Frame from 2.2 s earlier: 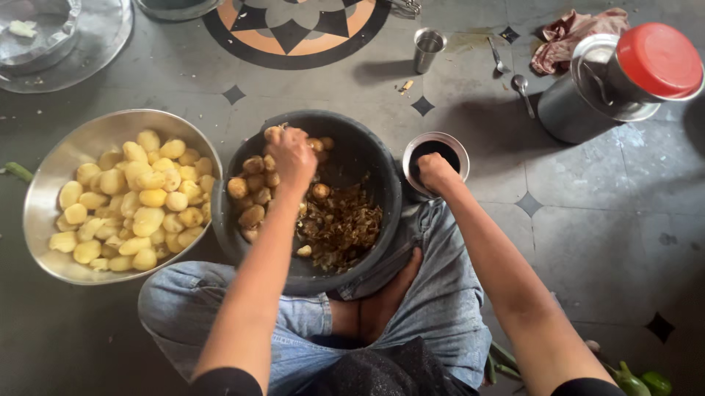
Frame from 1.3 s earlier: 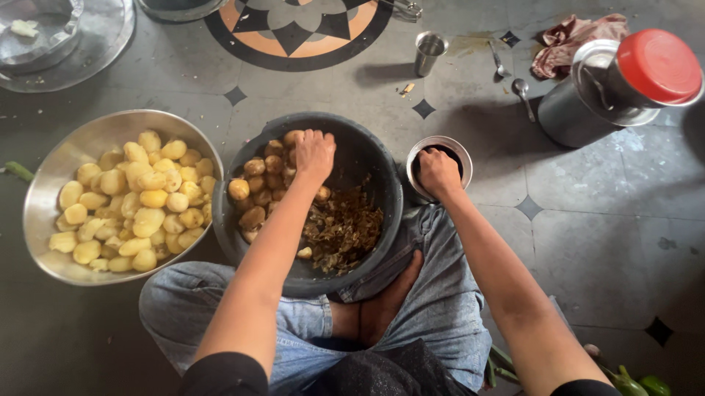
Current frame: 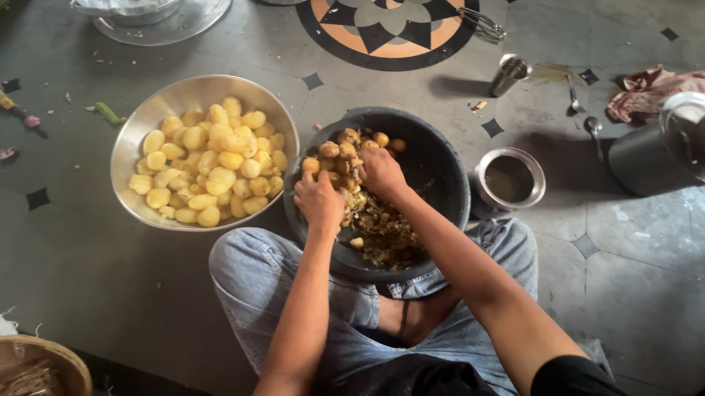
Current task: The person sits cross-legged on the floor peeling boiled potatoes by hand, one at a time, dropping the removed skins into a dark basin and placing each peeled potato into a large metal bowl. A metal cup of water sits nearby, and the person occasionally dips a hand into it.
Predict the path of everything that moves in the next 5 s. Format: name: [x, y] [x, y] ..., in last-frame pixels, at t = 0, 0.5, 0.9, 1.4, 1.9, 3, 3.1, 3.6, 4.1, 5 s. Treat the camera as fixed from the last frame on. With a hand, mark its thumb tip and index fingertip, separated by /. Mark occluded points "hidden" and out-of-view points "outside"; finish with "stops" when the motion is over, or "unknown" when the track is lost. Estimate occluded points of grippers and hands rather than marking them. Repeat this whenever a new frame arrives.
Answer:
small boiled potato: hidden [343, 172] [369, 173] [378, 178] [382, 181] [371, 172] [368, 170] [370, 180] [356, 177] [360, 181]
left hand: [333, 190]/[326, 175] [349, 167]/[345, 162] [369, 176]/[367, 164] [373, 181]/[376, 165] [375, 178]/[383, 166] [358, 169]/[368, 159] [356, 169]/[366, 157] [359, 175]/[370, 167] [346, 173]/[352, 168] [353, 178]/[357, 166]
right hand: [356, 164]/[362, 160] [352, 160]/[357, 136] [382, 181]/[384, 169] [394, 182]/[391, 182] [402, 183]/[402, 173] [388, 176]/[387, 169] [377, 178]/[382, 170] [385, 180]/[384, 179] [362, 195]/[368, 183] [372, 188]/[375, 176]

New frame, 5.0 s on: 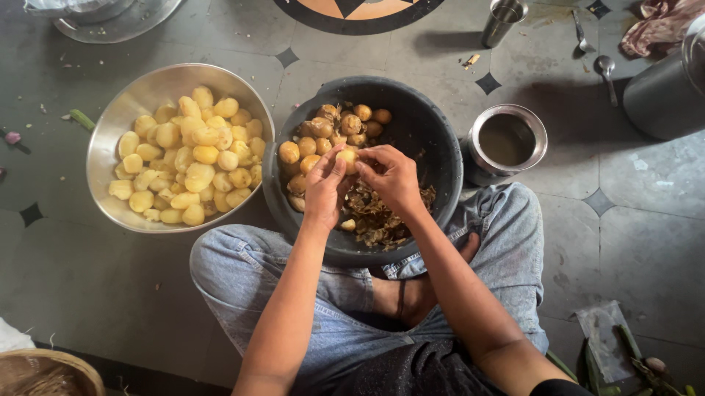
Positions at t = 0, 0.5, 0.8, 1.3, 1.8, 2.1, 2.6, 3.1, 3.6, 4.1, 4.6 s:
left hand: [340, 158]/[344, 145] [344, 160]/[352, 144] [354, 167]/[350, 143] [357, 174]/[349, 143] [352, 180]/[352, 147] [357, 180]/[358, 150] [363, 176]/[358, 146] [360, 174]/[360, 149] [351, 165]/[348, 144] [340, 161]/[343, 149] [325, 155]/[333, 152]
right hand: [360, 166]/[362, 154] [370, 160]/[369, 155] [371, 162]/[369, 157] [360, 170]/[365, 157] [359, 169]/[362, 160] [364, 168]/[367, 160] [378, 154]/[375, 147] [384, 153]/[389, 146] [371, 165]/[373, 157] [358, 178]/[360, 161] [366, 190]/[363, 181]

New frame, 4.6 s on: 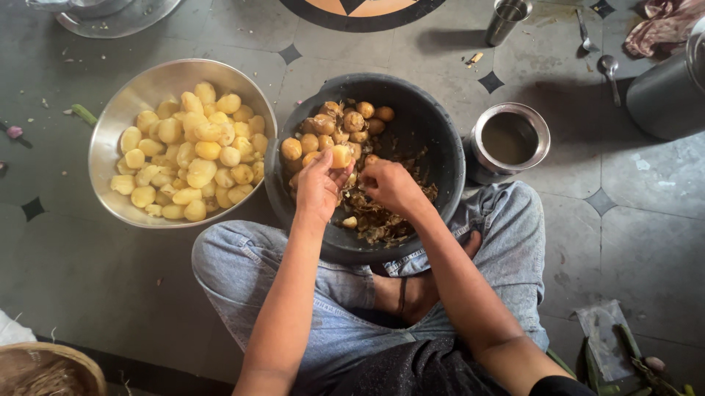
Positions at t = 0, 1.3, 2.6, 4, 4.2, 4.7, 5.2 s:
small boiled potato: [340, 156] [315, 147] hidden hidden hidden hidden hidden
small boiled potato: [371, 161] [371, 161] [360, 155] [348, 154] [349, 157] [347, 154] [338, 152]
left hand: [327, 153]/[335, 149] [304, 151]/[314, 139] [351, 156]/[357, 147] [337, 152]/[344, 141] [341, 155]/[348, 145] [330, 149]/[336, 146] [332, 149]/[336, 137]
right hand: [368, 188]/[365, 179] [391, 162]/[394, 159] [367, 162]/[362, 153] [352, 174]/[357, 154] [356, 176]/[359, 158] [355, 170]/[356, 165] [355, 166]/[360, 158]

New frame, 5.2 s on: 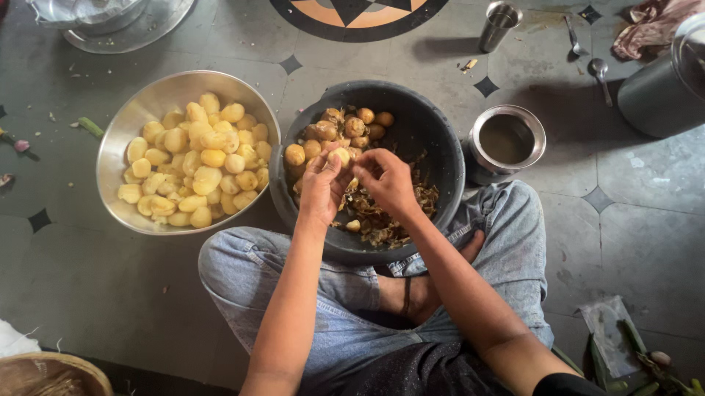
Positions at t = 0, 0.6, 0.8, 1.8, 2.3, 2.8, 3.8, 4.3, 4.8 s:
small boiled potato: [339, 157] [347, 163] [349, 164] [351, 162] [352, 167] [350, 163] [356, 165] [347, 168] [357, 172]
left hand: [334, 155]/[337, 143] [341, 162]/[350, 149] [344, 163]/[353, 149] [344, 161]/[351, 145] [343, 162]/[356, 146] [344, 159]/[350, 144] [346, 163]/[354, 148] [352, 169]/[353, 154] [354, 175]/[359, 158]
right hand: [357, 171]/[361, 163] [360, 171]/[361, 161] [360, 171]/[363, 162] [360, 169]/[363, 156] [367, 166]/[370, 161] [373, 164]/[371, 156] [380, 162]/[377, 153] [357, 177]/[358, 163] [384, 157]/[384, 157]

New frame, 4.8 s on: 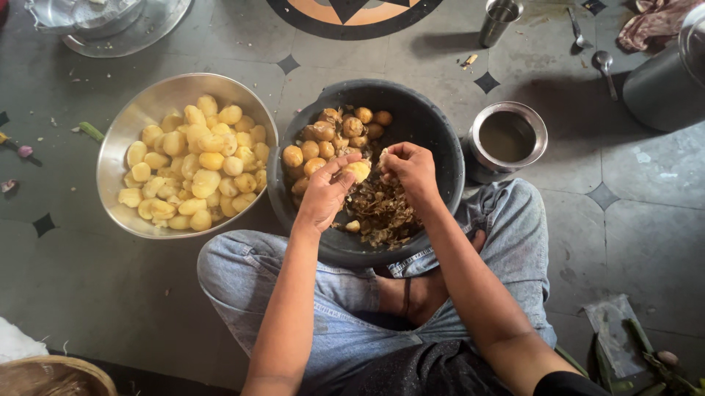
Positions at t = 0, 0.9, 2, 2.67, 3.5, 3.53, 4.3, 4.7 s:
small boiled potato: [357, 172] [352, 164] [350, 168] [351, 166] [344, 162] [344, 162] [340, 168] [346, 168]
left hand: [353, 175]/[358, 157] [355, 172]/[353, 150] [354, 178]/[352, 154] [349, 169]/[349, 145] [337, 163]/[340, 146] [338, 164]/[341, 148] [341, 167]/[336, 155] [347, 164]/[349, 160]
right hand: [384, 156]/[384, 156] [360, 177]/[361, 165] [359, 171]/[363, 158] [374, 162]/[378, 159] [361, 180]/[363, 161] [360, 181]/[363, 161] [359, 172]/[362, 162] [351, 179]/[356, 170]

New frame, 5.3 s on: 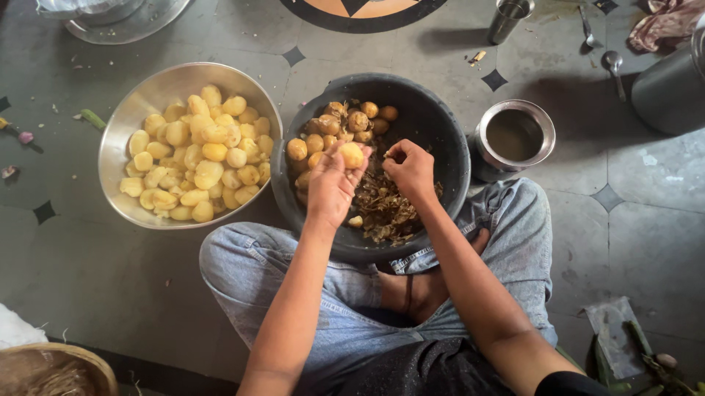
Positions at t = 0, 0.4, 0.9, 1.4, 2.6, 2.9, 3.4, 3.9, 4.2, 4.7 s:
small boiled potato: [316, 161] [316, 161] [321, 159] [327, 151] [358, 157] [366, 162] [348, 155] [356, 157] stops
left hand: [336, 154]/[344, 144] [249, 150]/[237, 139] [330, 170]/[329, 150] [327, 147]/[325, 136] [341, 150]/[365, 153] [352, 155]/[368, 150] [339, 156]/[334, 140] [354, 160]/[351, 145] [354, 160]/[357, 143] [342, 156]/[351, 142]
right hand: [387, 161]/[392, 156] [399, 158]/[396, 150] [390, 163]/[391, 157] [377, 166]/[376, 158] [375, 156]/[376, 149] [394, 150]/[394, 148] [363, 167]/[366, 155] [369, 162]/[374, 155] [370, 165]/[376, 159] [384, 157]/[389, 154]

